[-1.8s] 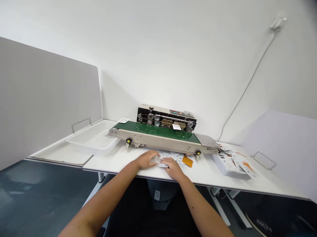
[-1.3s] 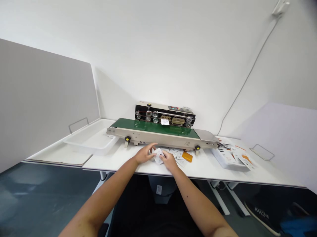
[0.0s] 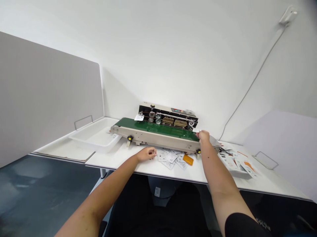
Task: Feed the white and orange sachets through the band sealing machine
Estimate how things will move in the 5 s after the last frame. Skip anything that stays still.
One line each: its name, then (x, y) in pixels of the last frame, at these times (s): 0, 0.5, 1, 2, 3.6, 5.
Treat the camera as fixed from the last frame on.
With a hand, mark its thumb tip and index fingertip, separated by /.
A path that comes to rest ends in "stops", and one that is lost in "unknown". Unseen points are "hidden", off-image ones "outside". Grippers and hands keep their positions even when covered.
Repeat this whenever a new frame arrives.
white sachet: (197, 134) (182, 128) (200, 128) (173, 124) (173, 124) hidden
white sachet: hidden hidden hidden (160, 153) (196, 131) (164, 122)
right hand: (198, 129)/(199, 129) (185, 126)/(186, 127) (199, 128)/(200, 127) (163, 153)/(160, 153) (196, 128)/(198, 128) (193, 156)/(190, 153)

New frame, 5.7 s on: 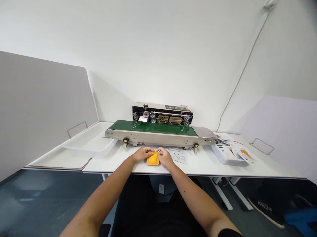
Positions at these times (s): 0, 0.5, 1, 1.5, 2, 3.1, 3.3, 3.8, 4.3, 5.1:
orange sachet: (153, 159) (155, 147) (188, 119) (183, 123) hidden (102, 135) stops
white sachet: hidden hidden hidden hidden (168, 155) (167, 155) (169, 154) (156, 155) (153, 157) (153, 157)
left hand: (154, 154)/(155, 153) (152, 149)/(151, 148) (154, 152)/(153, 151) (153, 152)/(153, 152) (154, 153)/(153, 153) (154, 153)/(152, 154) (153, 153)/(152, 154) (154, 155)/(155, 152) stops
right hand: (158, 155)/(156, 153) (156, 153)/(157, 149) (190, 122)/(190, 120) (184, 124)/(186, 124) unknown

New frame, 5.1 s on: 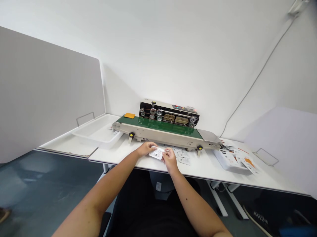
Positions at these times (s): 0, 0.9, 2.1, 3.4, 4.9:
white sachet: (157, 153) (173, 135) (180, 122) (180, 122) hidden
left hand: (157, 149)/(157, 148) (158, 152)/(159, 152) (157, 152)/(157, 152) (158, 159)/(162, 150) (158, 150)/(157, 146)
right hand: (163, 152)/(165, 151) (176, 136)/(177, 134) (186, 132)/(186, 130) (162, 157)/(156, 155) (166, 151)/(166, 149)

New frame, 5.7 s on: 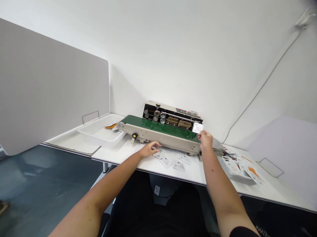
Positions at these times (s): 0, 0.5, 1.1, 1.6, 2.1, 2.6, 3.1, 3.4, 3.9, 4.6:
white sachet: (198, 128) (190, 128) (177, 124) (177, 124) (177, 124) (177, 124) (177, 124) (177, 124) hidden hidden
white sachet: (158, 155) (158, 155) (163, 160) (163, 151) (164, 153) (165, 148) (180, 135) (188, 128) (181, 122) (181, 122)
white sachet: (166, 163) (166, 163) (166, 163) (166, 163) (166, 163) (166, 163) (166, 163) (166, 163) (166, 163) (174, 151)
left hand: (160, 151)/(160, 147) (160, 151)/(159, 147) (161, 163)/(165, 158) (159, 150)/(162, 150) (160, 150)/(158, 150) (159, 149)/(156, 148) (160, 153)/(159, 149) (159, 152)/(159, 149) (159, 165)/(167, 153) (170, 154)/(170, 155)
right hand: (199, 131)/(199, 131) (191, 129)/(193, 129) (162, 160)/(160, 153) (165, 158)/(165, 150) (166, 154)/(164, 155) (170, 151)/(168, 148) unknown

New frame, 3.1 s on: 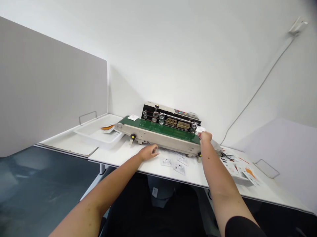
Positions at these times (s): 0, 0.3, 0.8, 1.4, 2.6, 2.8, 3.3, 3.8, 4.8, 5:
white sachet: (179, 136) (187, 129) (180, 124) (180, 124) (180, 124) (180, 124) hidden hidden hidden hidden
white sachet: (166, 162) (166, 162) (166, 162) (173, 153) (206, 129) (197, 129) (187, 126) stops
white sachet: (179, 169) (179, 169) (179, 169) (179, 169) (179, 169) (179, 169) (179, 169) (182, 163) (179, 161) (168, 159)
white sachet: (183, 160) (183, 160) (183, 160) (183, 160) (183, 160) (183, 160) (183, 160) (181, 158) (176, 154) (166, 153)
left hand: (158, 154)/(158, 150) (158, 154)/(157, 150) (158, 167)/(166, 154) (168, 156)/(169, 156) (165, 149)/(163, 151) (165, 149)/(163, 152) (165, 150)/(162, 152) (165, 150)/(163, 152) (166, 151)/(165, 151) (166, 152)/(167, 150)

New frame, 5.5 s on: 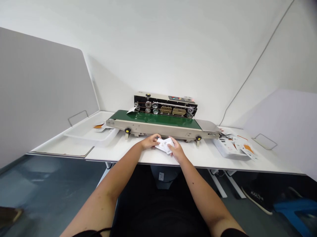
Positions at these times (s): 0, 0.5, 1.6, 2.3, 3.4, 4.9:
white sachet: (168, 144) (169, 145) (195, 117) (177, 115) stops
white sachet: (162, 145) (162, 147) (161, 147) (162, 147) hidden (158, 111)
left hand: (161, 144)/(161, 140) (161, 145)/(160, 140) (160, 145)/(159, 141) (161, 146)/(159, 141) (160, 142)/(160, 142) (163, 150)/(164, 140)
right hand: (167, 144)/(169, 137) (168, 144)/(170, 139) (195, 116)/(196, 115) (167, 138)/(166, 134) unknown

